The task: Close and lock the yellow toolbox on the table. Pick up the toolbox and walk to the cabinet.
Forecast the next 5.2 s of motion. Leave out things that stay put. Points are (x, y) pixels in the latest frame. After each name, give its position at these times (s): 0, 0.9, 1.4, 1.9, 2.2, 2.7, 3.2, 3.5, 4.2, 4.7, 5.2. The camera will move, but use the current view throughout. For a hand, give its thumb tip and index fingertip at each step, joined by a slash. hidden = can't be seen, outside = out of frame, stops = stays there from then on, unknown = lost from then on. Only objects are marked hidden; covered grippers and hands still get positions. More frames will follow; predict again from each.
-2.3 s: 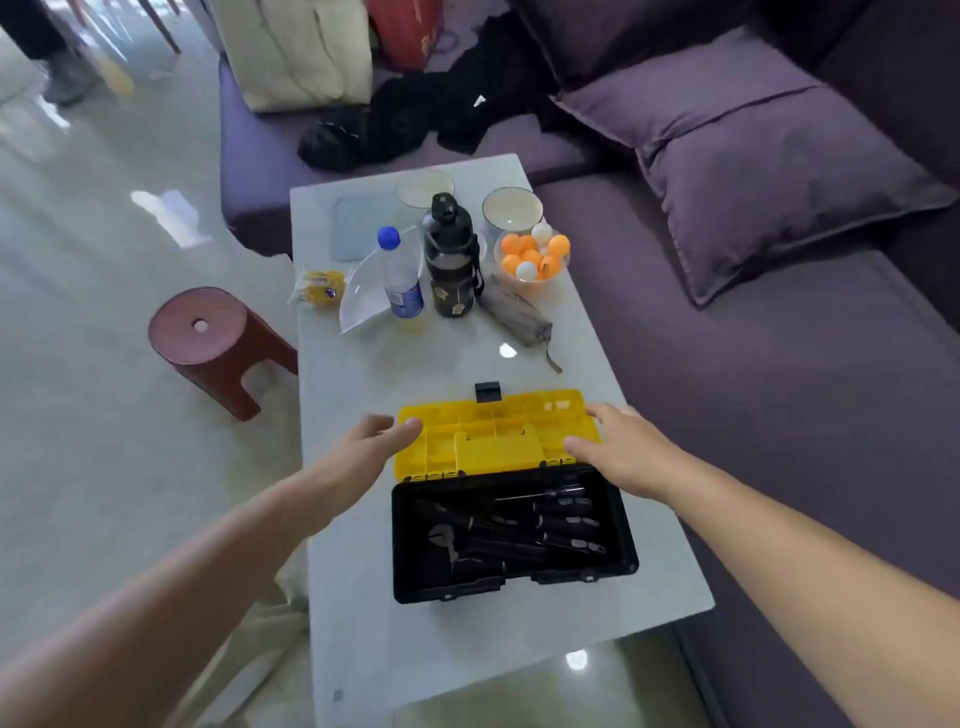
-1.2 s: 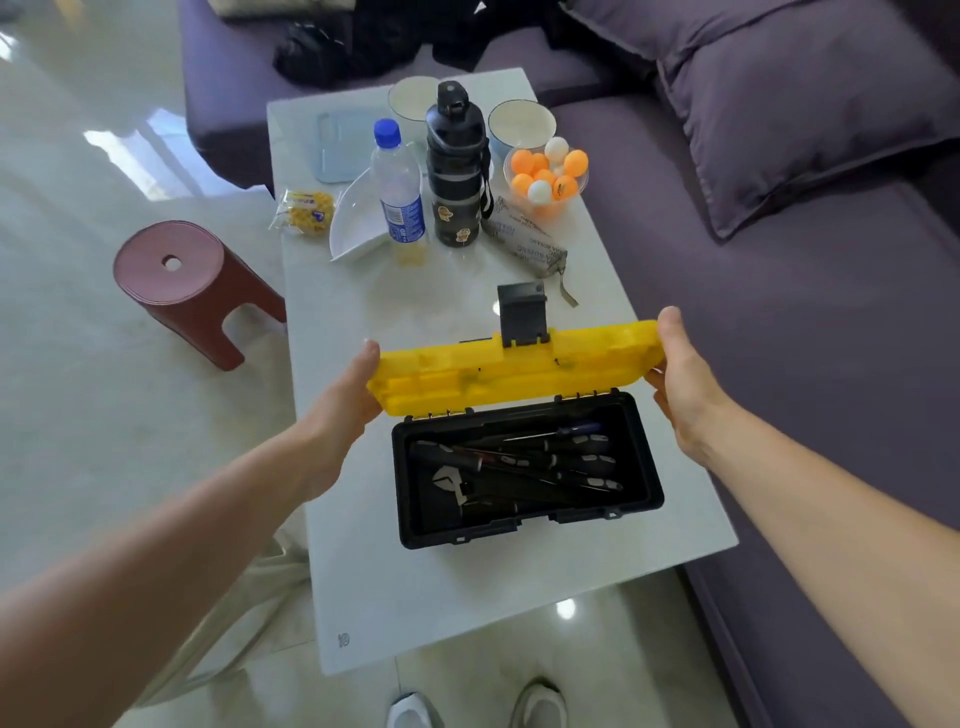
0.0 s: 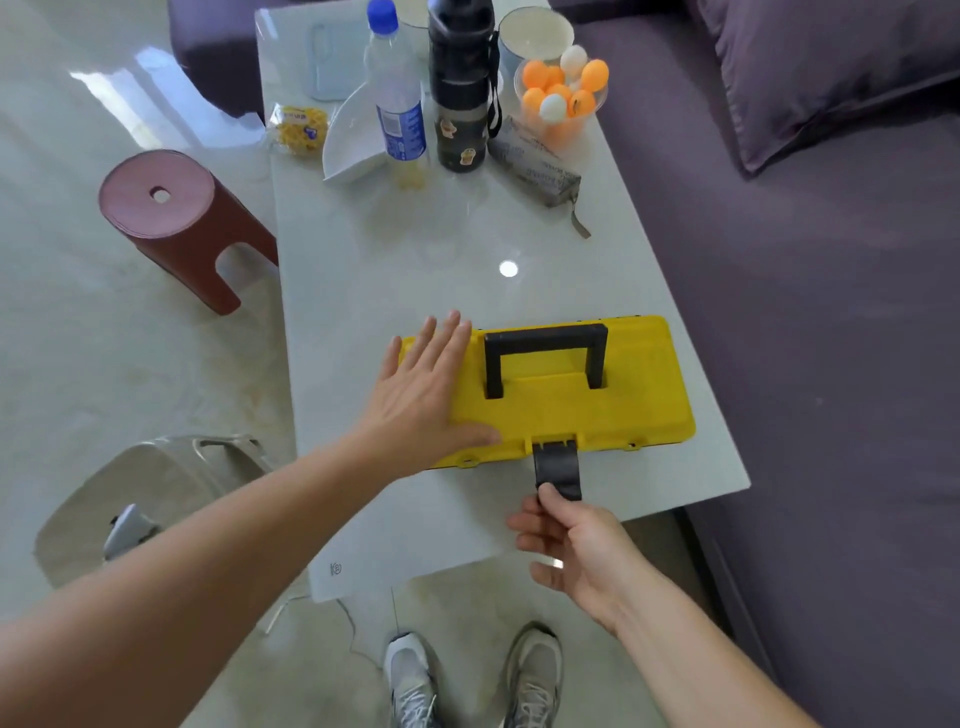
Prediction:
yellow and black toolbox: (547, 390) (536, 390) (553, 410) (865, 393) hidden hidden hidden hidden hidden hidden hidden
left hand: (501, 429)/(464, 313) (511, 439)/(477, 375) (560, 371)/(562, 369) (851, 288)/(832, 276) unknown
right hand: (539, 487)/(521, 506) (561, 416)/(557, 437) (608, 450)/(618, 370) (852, 530)/(946, 302) unknown

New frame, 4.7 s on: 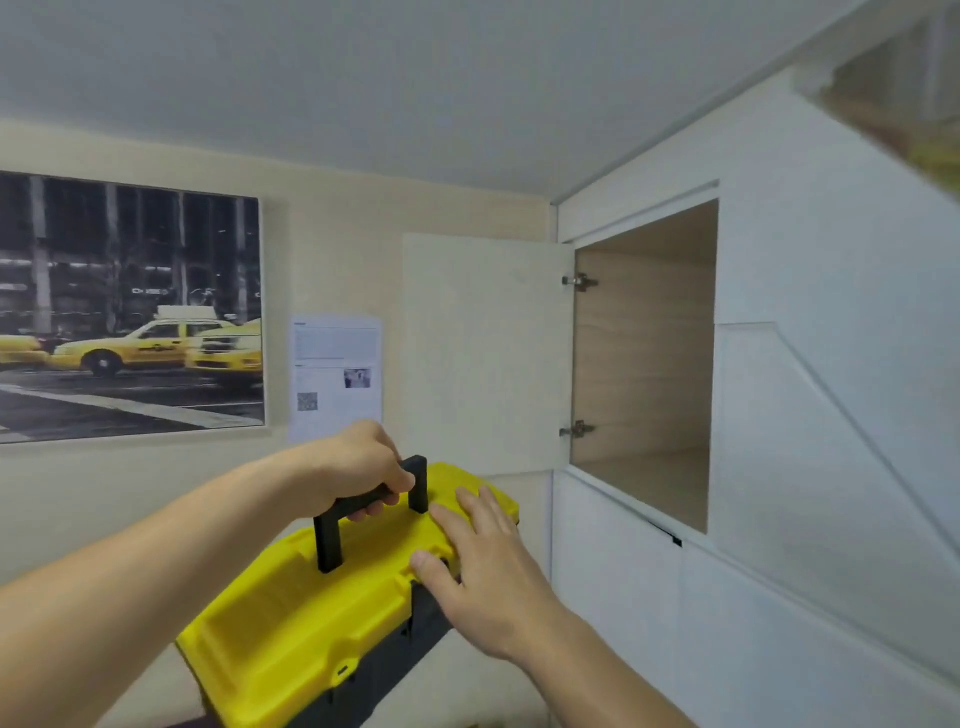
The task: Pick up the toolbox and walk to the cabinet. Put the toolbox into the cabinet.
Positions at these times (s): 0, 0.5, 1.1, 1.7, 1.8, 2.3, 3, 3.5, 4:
yellow and black toolbox: (353, 597) (553, 492) (642, 472) (688, 491) (686, 489) (685, 468) (726, 460) (712, 451) (712, 451)
left hand: (408, 482)/(399, 493) (590, 418)/(588, 424) (659, 403)/(657, 406) (687, 418)/(682, 423) (673, 426)/(674, 428) (632, 448)/(639, 426) (673, 443)/(678, 424) (532, 406)/(527, 394) (410, 401)/(392, 391)
right hand: (417, 551)/(434, 497) (607, 449)/(605, 427) (665, 430)/(663, 428) (675, 437)/(683, 439) (673, 433)/(680, 438) (639, 462)/(651, 451) (695, 449)/(697, 429) (593, 420)/(598, 396) (497, 395)/(489, 372)

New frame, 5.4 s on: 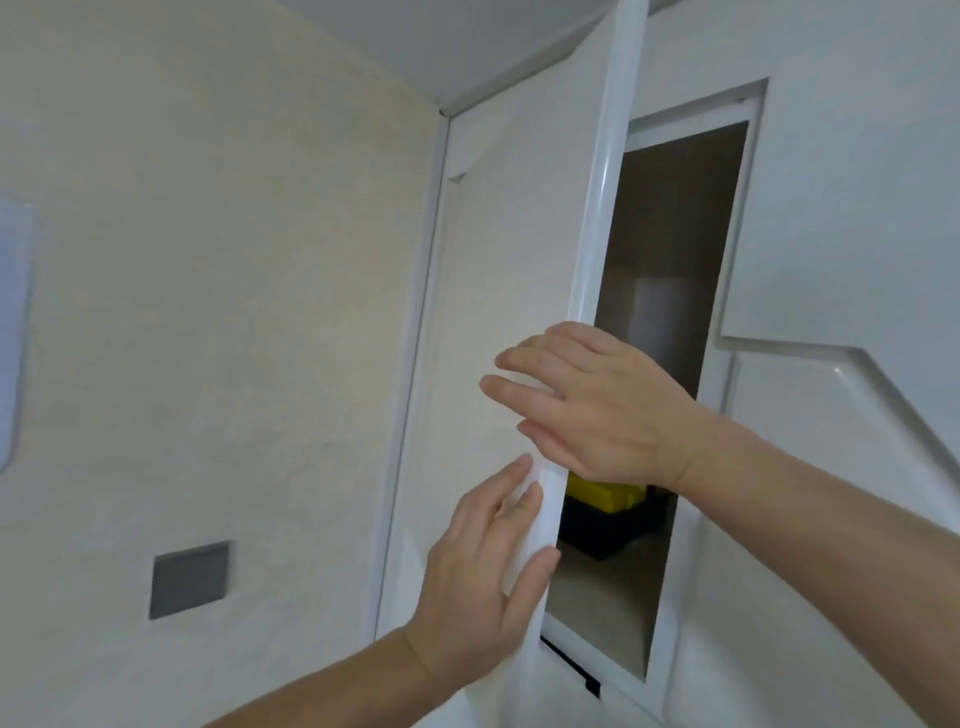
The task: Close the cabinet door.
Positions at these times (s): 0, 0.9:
white cabinet door: (502, 368) (558, 374)
left hand: (553, 542)/(542, 482) (647, 536)/(659, 488)
right hand: (523, 417)/(498, 370) (660, 426)/(643, 405)

